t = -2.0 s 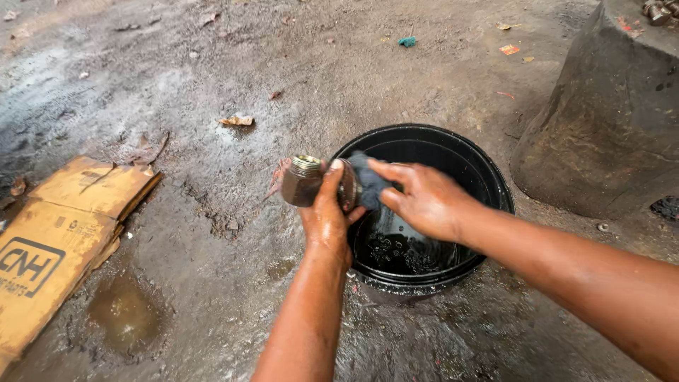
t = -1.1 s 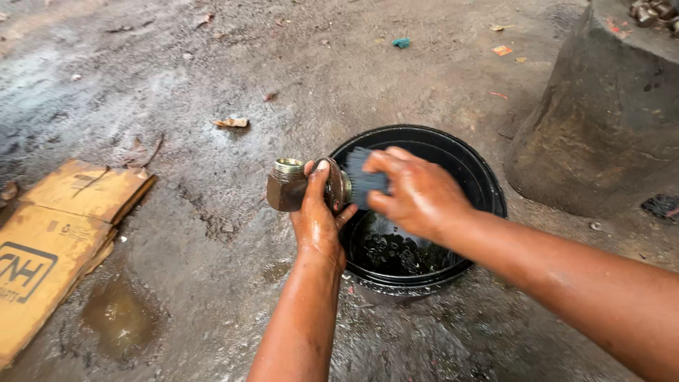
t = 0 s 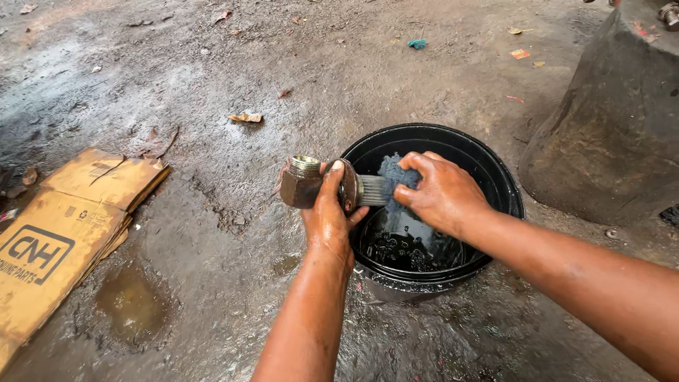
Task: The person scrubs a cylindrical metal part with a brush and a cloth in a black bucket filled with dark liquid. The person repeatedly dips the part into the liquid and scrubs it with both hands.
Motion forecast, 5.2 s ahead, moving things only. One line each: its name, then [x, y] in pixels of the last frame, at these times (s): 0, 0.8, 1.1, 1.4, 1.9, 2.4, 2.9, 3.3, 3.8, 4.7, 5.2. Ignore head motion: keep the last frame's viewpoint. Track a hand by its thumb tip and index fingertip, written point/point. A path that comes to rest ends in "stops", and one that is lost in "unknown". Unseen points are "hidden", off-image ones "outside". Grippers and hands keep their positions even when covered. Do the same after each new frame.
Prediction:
cylindrical metal filter with threaded hex fitting: [350, 188] [358, 191] [355, 194] [364, 192] [360, 198] [357, 185] [340, 184] [350, 189] [363, 197] [367, 201] [375, 203]
blue-grey scrubbing cloth: [397, 178] [406, 173] [376, 186] [423, 191] [426, 193] [396, 181] [387, 178] [400, 190] [399, 197] [399, 184] [416, 181]
left hand: [338, 166]/[333, 164] [345, 169]/[338, 167] [348, 173]/[341, 176] [352, 174]/[342, 172] [347, 177]/[338, 175] [342, 166]/[339, 168] [333, 157]/[339, 162] [340, 168]/[336, 168] [355, 176]/[340, 163] [350, 174]/[355, 175] [356, 177]/[359, 175]
right hand: [392, 190]/[399, 166] [408, 197]/[411, 178] [388, 202]/[391, 183] [418, 203]/[422, 181] [420, 198]/[425, 177] [408, 187]/[413, 165] [387, 178]/[393, 157] [393, 200]/[395, 186] [405, 199]/[399, 182] [384, 175]/[387, 165] [398, 150]/[399, 170]

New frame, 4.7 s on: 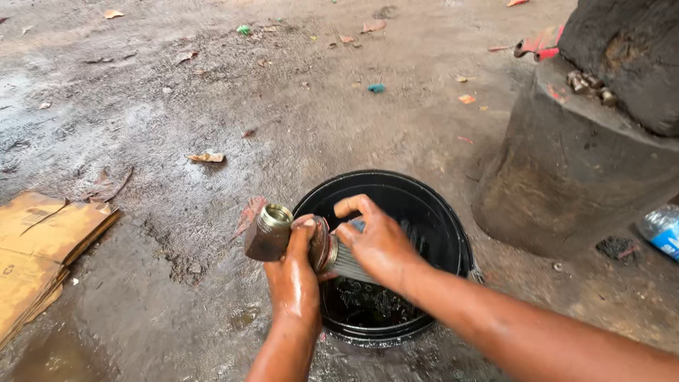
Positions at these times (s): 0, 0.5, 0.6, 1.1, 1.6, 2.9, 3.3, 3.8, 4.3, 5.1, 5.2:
cylindrical metal filter with threaded hex fitting: [324, 247] [332, 249] [331, 248] [323, 252] [292, 233] [309, 239] [294, 237] [306, 241] [309, 236] [313, 231] [312, 229]
blue-grey scrubbing cloth: [355, 228] [372, 224] [371, 225] [364, 229] [405, 204] hidden [331, 236] [337, 237] [341, 226] [359, 229] [340, 224]
left hand: [306, 222]/[312, 220] [312, 224]/[316, 220] [312, 224]/[316, 220] [302, 220]/[304, 223] [276, 206]/[277, 207] [308, 212]/[307, 220] [282, 210]/[280, 213] [300, 213]/[294, 213] [305, 214]/[300, 213] [303, 211]/[295, 207] [302, 209]/[298, 209]
right hand: [340, 220]/[344, 209] [354, 194]/[356, 213] [346, 215]/[351, 230] [345, 195]/[359, 222] [384, 184]/[397, 218] [373, 197]/[382, 223] [336, 250]/[337, 224] [343, 244]/[344, 226] [357, 242]/[349, 228] [364, 237]/[364, 223] [345, 234]/[342, 218]

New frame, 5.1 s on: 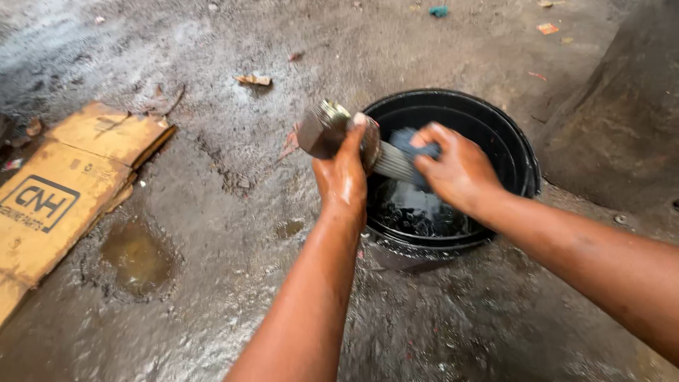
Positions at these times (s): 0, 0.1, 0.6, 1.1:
blue-grey scrubbing cloth: [414, 151] [398, 139] [411, 145] [415, 147]
left hand: [361, 122]/[350, 122] [360, 120]/[353, 125] [361, 115]/[351, 120] [363, 107]/[349, 111]
right hand: [419, 159]/[419, 145] [402, 150]/[401, 133] [416, 144]/[414, 137] [416, 152]/[415, 134]

